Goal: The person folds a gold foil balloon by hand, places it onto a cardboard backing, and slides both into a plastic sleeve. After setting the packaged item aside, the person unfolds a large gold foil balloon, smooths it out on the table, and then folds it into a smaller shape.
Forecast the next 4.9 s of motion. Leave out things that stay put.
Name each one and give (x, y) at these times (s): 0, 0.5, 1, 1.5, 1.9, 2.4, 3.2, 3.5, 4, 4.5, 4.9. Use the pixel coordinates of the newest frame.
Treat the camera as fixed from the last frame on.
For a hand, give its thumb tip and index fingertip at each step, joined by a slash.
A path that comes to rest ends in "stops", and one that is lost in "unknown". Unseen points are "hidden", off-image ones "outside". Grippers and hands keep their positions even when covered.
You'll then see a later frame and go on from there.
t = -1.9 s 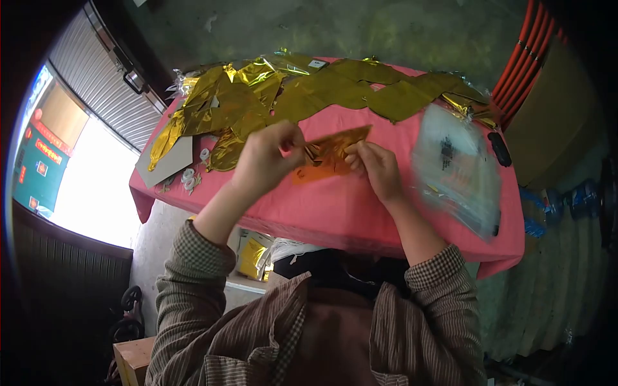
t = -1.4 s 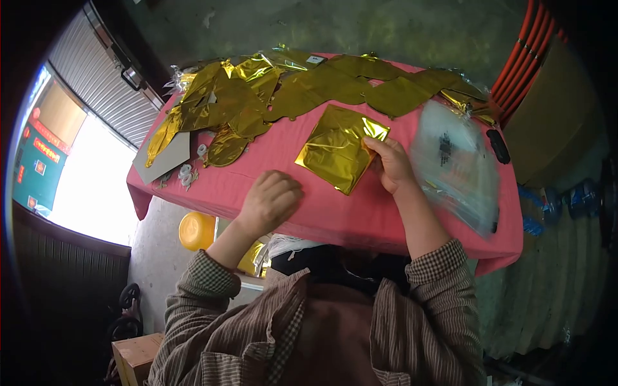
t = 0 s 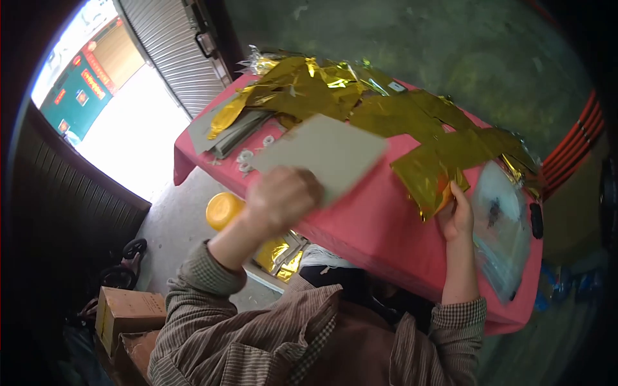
folded gold foil balloon: (428, 176) (428, 181) (405, 208) (410, 204) (416, 202) (436, 188) (405, 214) (406, 214) (402, 212) (400, 210) (397, 208)
grey cardboard backing card: (320, 159) (375, 213) (390, 207) stops
small white ribbon coil: (268, 141) (268, 141) (268, 141) (311, 163) (350, 185) (399, 213) hidden hidden hidden hidden hidden
left hand: (310, 199)/(312, 195) (361, 220)/(361, 204) (355, 207)/(363, 182) (268, 135)/(265, 132) (272, 122)/(268, 121) (397, 212)/(394, 207) (397, 237)/(414, 210) (399, 238)/(414, 213) (396, 226)/(406, 199) (363, 199)/(376, 185) (366, 218)/(382, 201)
right hand: (450, 183)/(446, 176) (454, 180)/(449, 180) (426, 196)/(423, 200) (433, 195)/(430, 196) (440, 194)/(435, 193) (461, 189)/(453, 178) (418, 202)/(415, 197) (439, 197)/(448, 182) (398, 229)/(417, 193) unknown

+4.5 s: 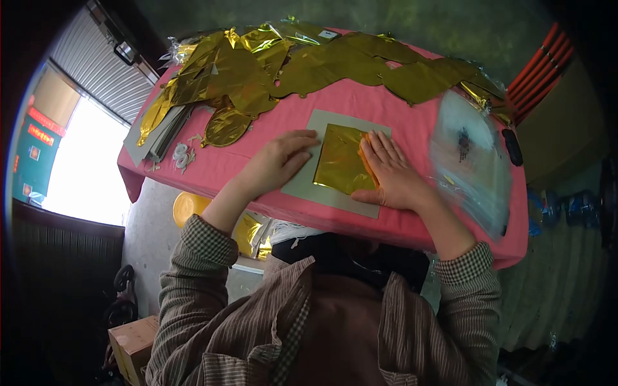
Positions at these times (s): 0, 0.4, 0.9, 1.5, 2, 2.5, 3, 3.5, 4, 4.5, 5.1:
folded gold foil balloon: (350, 162) (347, 161) (351, 161) (377, 159) stops
clear plastic sleeve: hidden hidden hidden hidden hidden (476, 171) (488, 142) (283, 138) (273, 137) (279, 132) (281, 133)
left hand: (306, 160)/(318, 140) (316, 179)/(329, 156) (316, 179)/(327, 157) (347, 176)/(356, 154) (354, 129)/(357, 124) (447, 167)/(450, 160) (455, 127)/(456, 123) (239, 156)/(247, 147) (316, 173)/(322, 147) (325, 160)/(327, 130) (323, 167)/(327, 141)

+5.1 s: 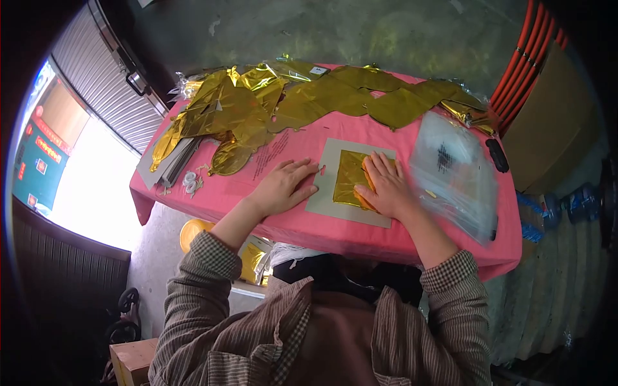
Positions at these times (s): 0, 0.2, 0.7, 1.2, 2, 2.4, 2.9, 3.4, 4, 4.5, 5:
left hand: (313, 190)/(316, 168) (315, 188)/(315, 169) (308, 190)/(310, 183) (309, 165)/(300, 161) (311, 157)/(303, 157) (311, 145)/(305, 146) (315, 158)/(307, 156) (317, 163)/(307, 161) (323, 166)/(316, 165) stops

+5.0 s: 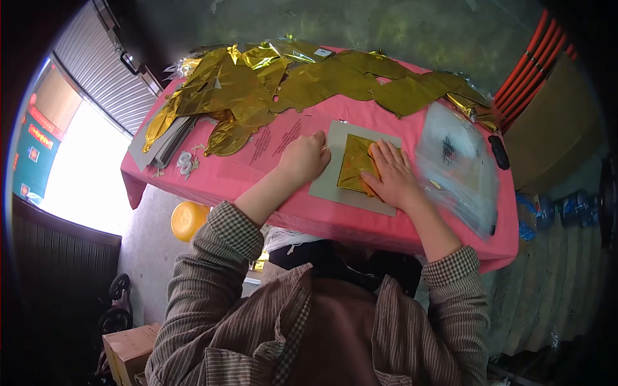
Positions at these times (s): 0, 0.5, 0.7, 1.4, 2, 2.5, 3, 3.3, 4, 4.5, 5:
folded gold foil balloon: (361, 165) (361, 165) (361, 165) (361, 165) (363, 167) (364, 167) (366, 168) (372, 169) (371, 167) (355, 166) (331, 160)
grey cardboard backing card: (355, 167) (355, 167) (355, 167) (355, 167) (355, 168) (358, 167) (362, 167) (364, 167) (360, 167) (343, 166) (324, 161)
clear plastic sleeve: (274, 149) (275, 149) (273, 149) (274, 151) (275, 150) (278, 151) (284, 149) (287, 150) (291, 151) (288, 151) (292, 156)
left hand: (326, 151)/(318, 149) (327, 156)/(322, 140) (328, 161)/(318, 135) (327, 162)/(318, 144) (324, 158)/(323, 155) (339, 163)/(336, 155) (350, 176)/(352, 165) (349, 172)/(353, 163) (348, 175)/(349, 159) (349, 174)/(348, 163) (341, 175)/(345, 161)

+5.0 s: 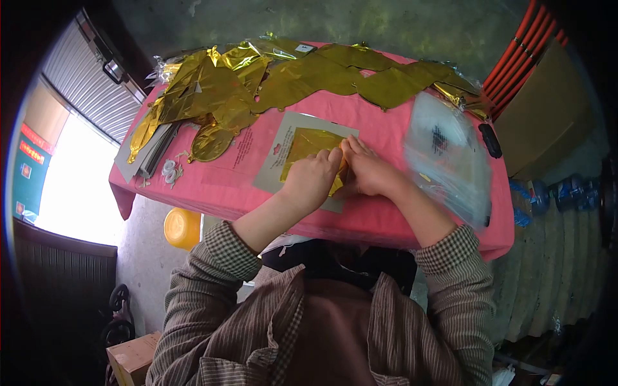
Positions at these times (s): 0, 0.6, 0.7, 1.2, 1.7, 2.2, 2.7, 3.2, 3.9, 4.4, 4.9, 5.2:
folded gold foil balloon: (314, 159) (314, 165) (316, 169) (307, 165) (306, 161) (300, 161) (297, 162) (296, 160) (297, 159) (293, 157) (288, 157) (295, 151)
grey cardboard backing card: (307, 160) (308, 164) (309, 167) (303, 161) (302, 157) (297, 159) (296, 158) (294, 156) (294, 155) (289, 155) (285, 154) (292, 149)
clear plastic sleeve: (274, 157) (285, 162) (287, 164) (281, 161) (280, 159) (274, 160) (271, 159) (270, 158) (273, 157) (274, 157) (277, 155) (288, 148)
left hand: (326, 173)/(329, 159) (320, 182)/(330, 165) (318, 187)/(329, 174) (307, 185)/(303, 182) (295, 180)/(291, 176) (279, 186)/(276, 181) (266, 189)/(263, 176) (302, 234)/(304, 204) (307, 236)/(307, 202) (310, 230)/(310, 200) (304, 227)/(309, 201) (308, 180)/(309, 164)
right hand: (338, 200)/(347, 139) (348, 175)/(346, 137) (349, 183)/(341, 151) (346, 186)/(338, 162) (337, 183)/(340, 167) (320, 187)/(319, 169) (307, 191)/(303, 172) (309, 187)/(305, 175) (314, 185)/(310, 171) (315, 181)/(322, 179) (347, 172)/(356, 172) (377, 166)/(385, 166)

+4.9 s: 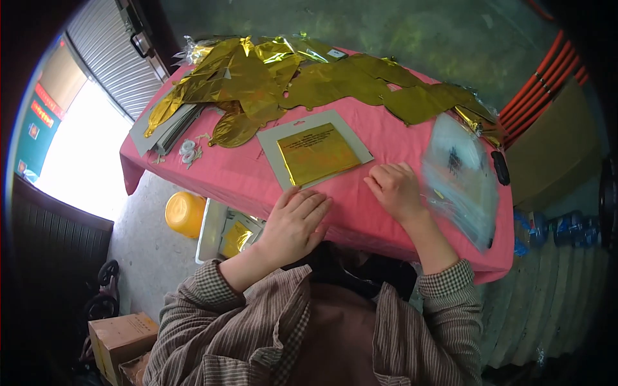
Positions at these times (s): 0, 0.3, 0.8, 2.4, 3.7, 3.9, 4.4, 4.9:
clear plastic sleeve: (307, 152) (318, 146) (318, 145) (311, 148) stops
thin translucent straw: hidden hidden hidden hidden (360, 164) (358, 157) (352, 154) (353, 152)
left hand: (323, 225)/(332, 201) (334, 180)/(337, 165) (337, 174)/(336, 155) (335, 170)/(330, 164) stops
right hand: (369, 179)/(378, 179) (398, 177)/(406, 178) (465, 161)/(465, 159) (457, 160)/(455, 157) (372, 177)/(377, 178) (369, 169)/(375, 169) (362, 169)/(370, 169) (363, 163)/(372, 166)

